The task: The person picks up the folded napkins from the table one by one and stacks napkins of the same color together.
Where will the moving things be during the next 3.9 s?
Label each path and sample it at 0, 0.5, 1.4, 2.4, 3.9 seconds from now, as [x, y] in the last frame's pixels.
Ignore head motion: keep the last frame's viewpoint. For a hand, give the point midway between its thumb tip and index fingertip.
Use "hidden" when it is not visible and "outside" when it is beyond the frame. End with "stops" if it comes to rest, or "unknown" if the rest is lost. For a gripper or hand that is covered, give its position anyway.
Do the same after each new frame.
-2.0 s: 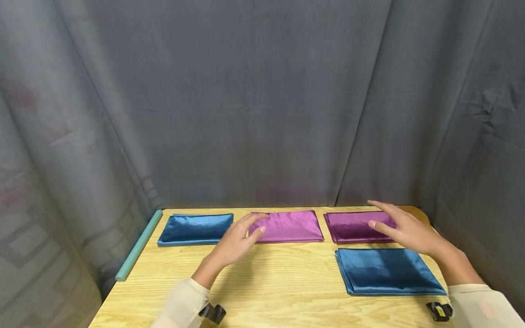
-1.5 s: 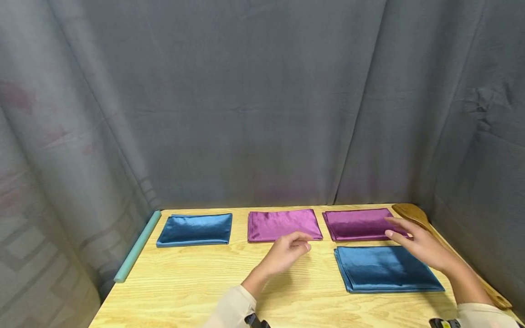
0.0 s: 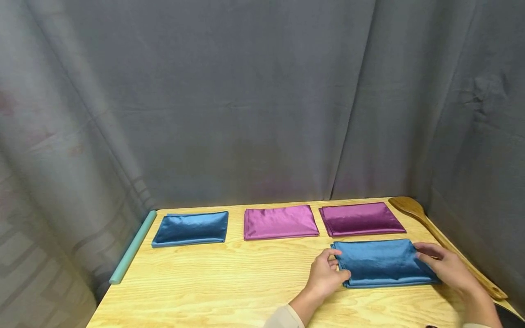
folded blue satin napkin: [381, 262] [383, 264] [382, 264] [376, 260] [312, 226]
left hand: [353, 268] [354, 268] [357, 268] [344, 261] [278, 225]
right hand: [422, 250] [421, 252] [420, 251] [415, 252] [349, 218]

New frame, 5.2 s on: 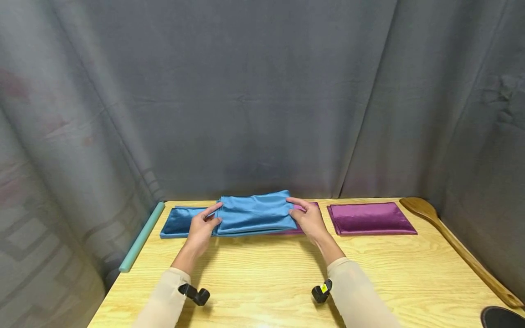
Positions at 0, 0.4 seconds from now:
folded blue satin napkin: [255, 214] [236, 212]
left hand: [223, 212] [205, 209]
right hand: [290, 207] [272, 204]

